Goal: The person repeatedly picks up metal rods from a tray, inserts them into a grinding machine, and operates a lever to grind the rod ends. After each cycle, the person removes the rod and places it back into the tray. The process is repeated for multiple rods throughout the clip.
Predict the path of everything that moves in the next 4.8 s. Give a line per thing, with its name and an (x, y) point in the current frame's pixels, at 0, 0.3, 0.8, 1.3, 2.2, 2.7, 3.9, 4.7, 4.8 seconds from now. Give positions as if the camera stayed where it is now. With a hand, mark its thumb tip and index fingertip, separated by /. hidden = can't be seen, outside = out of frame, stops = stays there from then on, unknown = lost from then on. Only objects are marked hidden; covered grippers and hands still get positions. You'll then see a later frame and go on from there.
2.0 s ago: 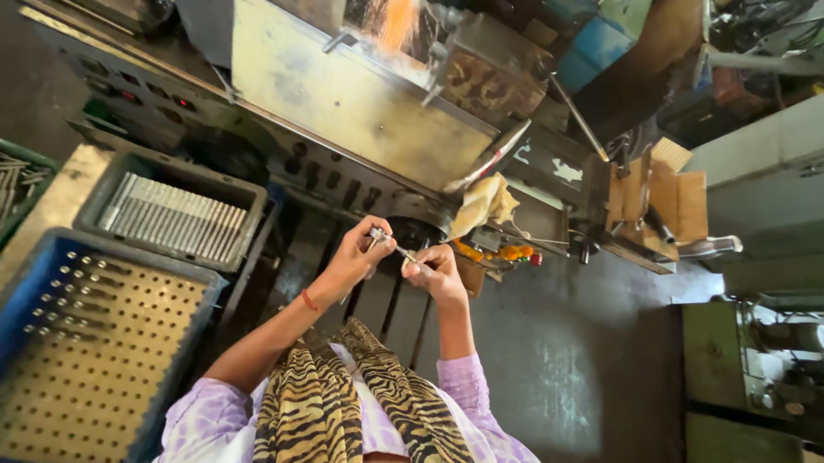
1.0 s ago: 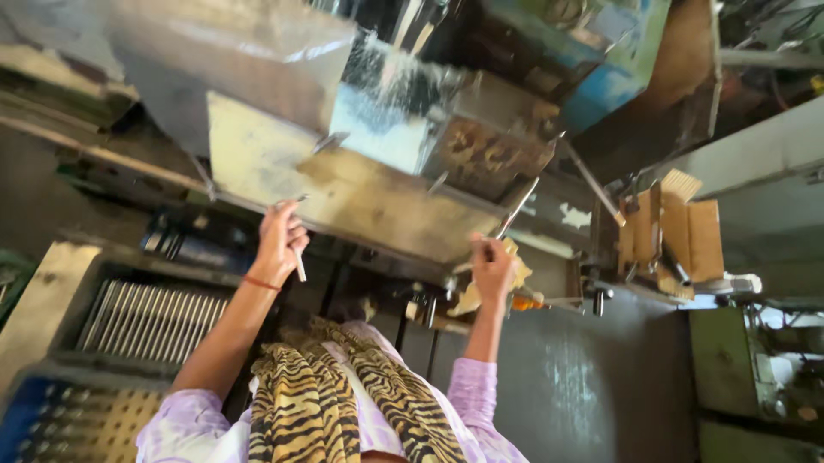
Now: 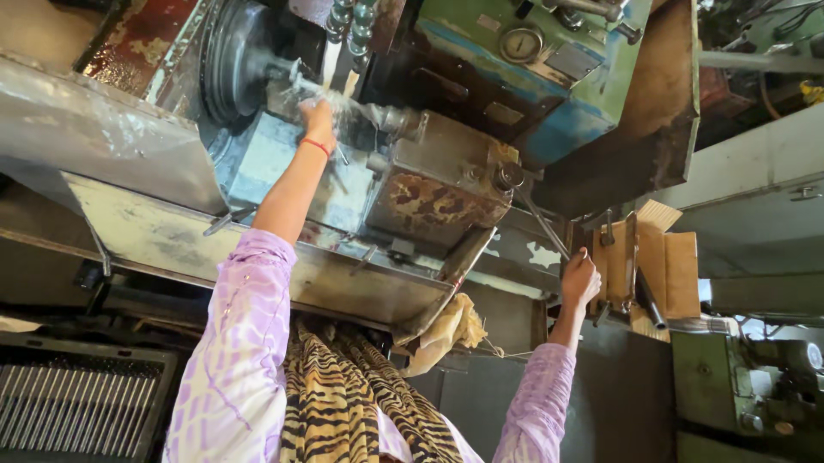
steel tailstock lever: (545, 225) (543, 222) (543, 222) (543, 222) (543, 221) (543, 232) (549, 238) stops
steel rod: (337, 147) (337, 144) (337, 134) (343, 127) (325, 101) (326, 94) (325, 95) (302, 105) (302, 105)
steel rod: (335, 98) (335, 98) (330, 96) (332, 106) (314, 103) (313, 98) (311, 101) (236, 254) (221, 261)
metal driving dog clamp: hidden hidden hidden (319, 86) (293, 83) (291, 80) (288, 82) (267, 92) (267, 92)
metal driving dog clamp: (297, 77) (297, 77) (297, 80) (314, 79) (279, 88) (277, 85) (273, 87) (237, 220) (227, 254)
left hand: (328, 85)/(320, 83) (328, 91)/(323, 85) (323, 82)/(314, 72) (344, 83)/(327, 75) (322, 80)/(293, 67) (322, 77)/(288, 65) (314, 75)/(285, 67) (257, 232)/(249, 248) (241, 262)/(229, 271)
right hand: (583, 245)/(579, 254) (585, 242)/(577, 258) (582, 245)/(575, 259) (590, 243)/(582, 257) (587, 245)/(582, 258) (579, 257)/(573, 269) (560, 277)/(581, 269) (485, 335)/(481, 342) (454, 294)/(457, 296)

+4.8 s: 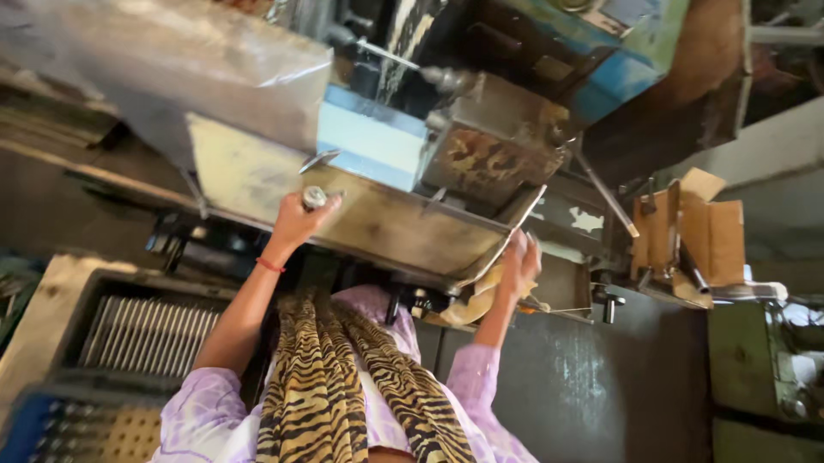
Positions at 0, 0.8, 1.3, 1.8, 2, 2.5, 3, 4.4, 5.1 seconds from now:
steel rod: (314, 199) (225, 297) (239, 331) (255, 343) (262, 357) (188, 362) (191, 339) (203, 369) hidden
metal driving dog clamp: (314, 197) (233, 292) (202, 349) (215, 359) (223, 373) (121, 367) (189, 337) (221, 319) (290, 338)
small metal wrench: hidden (261, 287) (275, 323) (256, 360) (267, 360) (437, 220) (285, 297) (250, 322) (315, 343)
left hand: (333, 199)/(321, 207) (213, 271)/(219, 260) (179, 325)/(179, 313) (192, 330)/(187, 351) (215, 345)/(203, 353) (136, 341)/(142, 349) (213, 317)/(210, 340) (201, 381)/(206, 370) outside
right hand: (516, 237)/(518, 240) (261, 293)/(267, 288) (267, 318)/(272, 311) (250, 352)/(260, 346) (253, 346)/(266, 353) (422, 212)/(432, 209) (303, 286)/(292, 305) (256, 325)/(256, 316) (312, 345)/(313, 337)

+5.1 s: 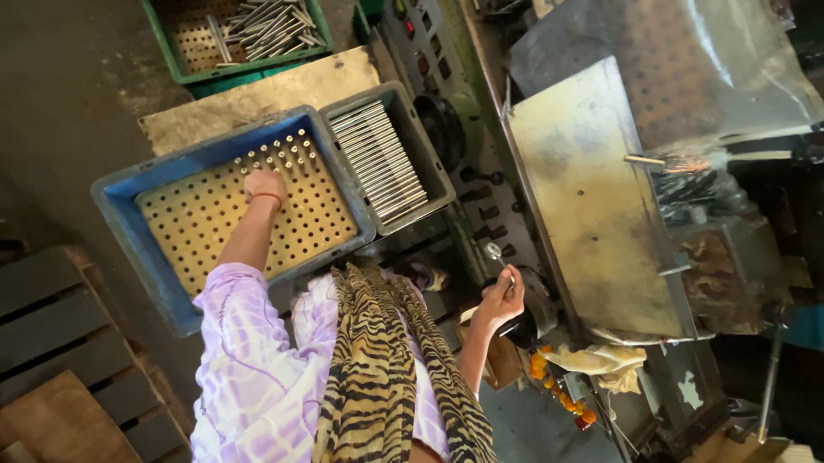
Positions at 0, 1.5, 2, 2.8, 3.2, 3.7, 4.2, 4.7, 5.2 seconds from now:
steel rod: hidden hidden hidden hidden hidden hidden hidden (764, 157) (735, 155)
steel rod: hidden (458, 237) (473, 274) (496, 256) (476, 272) (492, 283) (520, 269) (670, 230) (702, 178)
metal driving dog clamp: hidden hidden hidden hidden hidden hidden hidden (758, 133) (738, 132)
metal driving dog clamp: (493, 251) (476, 223) (473, 267) (507, 250) (522, 255) (533, 258) (562, 251) (716, 205) (720, 151)
small metal wrench: (506, 270) (495, 244) (480, 275) (518, 282) (525, 285) (543, 300) (564, 288) hidden hidden
left hand: (275, 189)/(275, 184) (472, 237)/(485, 219) (469, 282)/(485, 271) (521, 272)/(513, 262) (533, 278)/(526, 272) (545, 277)/(538, 269) (577, 271)/(566, 264) (726, 212)/(719, 212) (744, 156)/(740, 141)
right hand: (506, 270)/(507, 265) (499, 252)/(495, 242) (492, 269)/(479, 283) (518, 285)/(522, 281) (523, 282)/(525, 282) (533, 316)/(535, 313) (561, 298)/(548, 300) (750, 348)/(752, 341) (792, 414)/(762, 425)

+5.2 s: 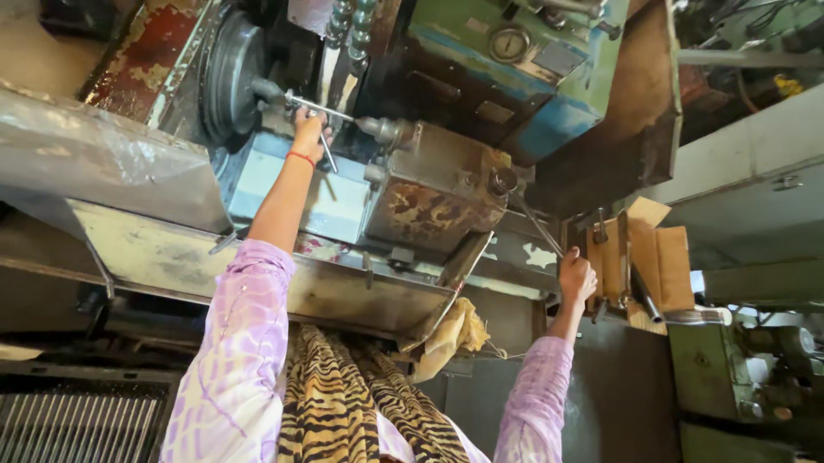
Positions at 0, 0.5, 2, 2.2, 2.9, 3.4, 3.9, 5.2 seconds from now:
steel tailstock lever: (538, 226) (536, 222) (543, 244) stops
steel rod: (322, 109) (330, 128) (283, 191) (225, 247) (61, 445) outside outside hidden
steel rod: (326, 149) (338, 140) (318, 114) (318, 114) (318, 114) hidden hidden hidden
metal driving dog clamp: (290, 99) (309, 96) (285, 173) (224, 234) (36, 431) outside outside outside
metal driving dog clamp: (310, 116) (322, 106) (282, 105) (282, 105) hidden hidden hidden hidden
small metal wrench: hidden hidden hidden hidden (87, 417) (63, 458) outside (235, 444)
left hand: (331, 102)/(318, 90) (340, 97)/(325, 94) (307, 183)/(301, 194) (258, 235)/(253, 243) (76, 386)/(73, 420) outside outside outside
right hand: (574, 240)/(572, 260) (581, 243)/(575, 258) (460, 371)/(447, 370) (465, 373)/(454, 373) (99, 404)/(100, 420) (62, 440)/(72, 457) outside (229, 452)/(235, 437)

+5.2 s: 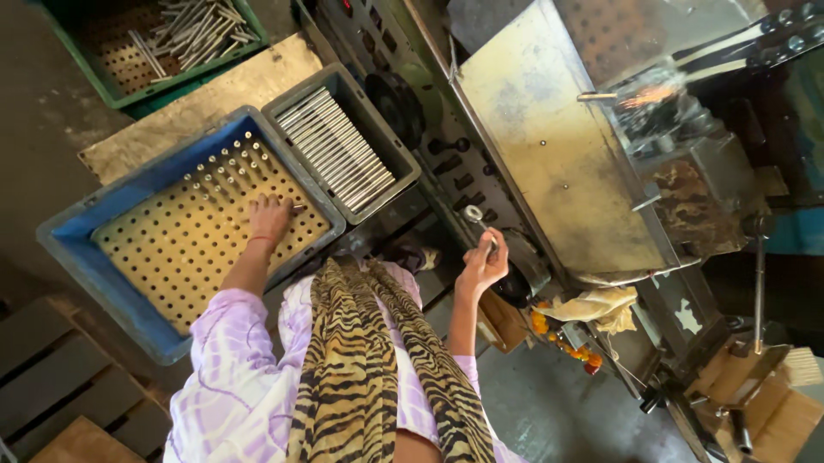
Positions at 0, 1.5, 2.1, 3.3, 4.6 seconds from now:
steel rod: (291, 207) (404, 227) (453, 213) (462, 226) (599, 143)
metal driving dog clamp: (474, 215) (459, 200) (477, 208) (484, 221) (664, 113)
small metal wrench: (488, 233) (471, 222) (488, 235) (497, 257) hidden
left hand: (293, 203)/(291, 199) (470, 209)/(468, 205) (489, 227)/(489, 212) (495, 239)/(495, 224) (673, 125)/(672, 121)
right hand: (485, 233)/(487, 229) (478, 224)/(481, 223) (493, 241)/(493, 234) (497, 272)/(490, 271) (774, 279)/(762, 295)

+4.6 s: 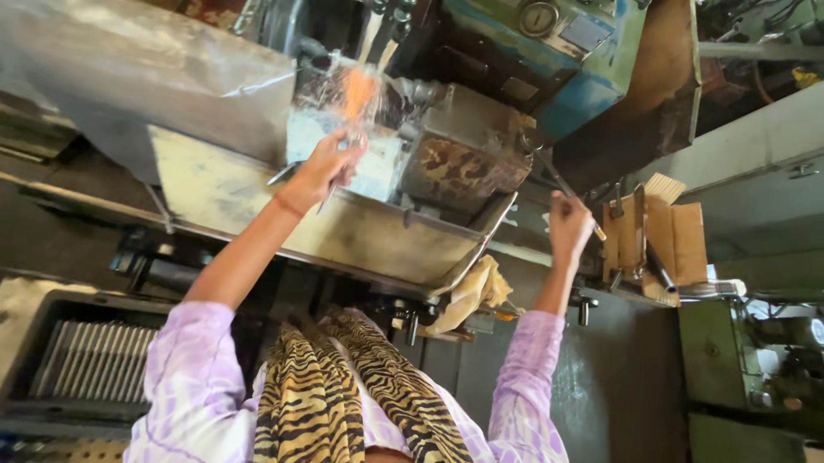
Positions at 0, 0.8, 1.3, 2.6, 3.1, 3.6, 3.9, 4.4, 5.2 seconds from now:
steel tailstock lever: (572, 197) (561, 183) (561, 182) (560, 190) (562, 182) (563, 181) (562, 180) (565, 183) (570, 195)
steel rod: hidden (373, 71) (373, 71) (367, 75) (382, 68) (372, 76) (356, 74) (357, 69) (286, 194)
steel rod: (331, 190) (376, 113) (373, 116) (374, 98) (389, 69) (381, 77) (363, 70) (369, 67) (355, 65)
metal driving dog clamp: (348, 140) hidden hidden hidden (367, 46) (356, 58) (338, 56) (337, 56) (327, 51)
metal driving dog clamp: hidden (342, 54) (342, 54) (340, 57) (358, 43) (347, 57) (329, 58) (327, 58) (287, 174)
left hand: (362, 146)/(362, 140) (373, 55)/(364, 53) (370, 64)/(367, 59) (364, 53)/(357, 51) (390, 45)/(371, 41) (381, 51)/(358, 48) (364, 50)/(337, 44) (360, 47)/(335, 43) (308, 179)/(300, 195)
right hand: (553, 190)/(560, 204) (596, 196)/(592, 216) (599, 197)/(593, 217) (595, 208)/(590, 225) (603, 199)/(598, 215) (603, 199)/(599, 215) (603, 199)/(598, 214) (600, 204)/(598, 220) (494, 313)/(491, 314)

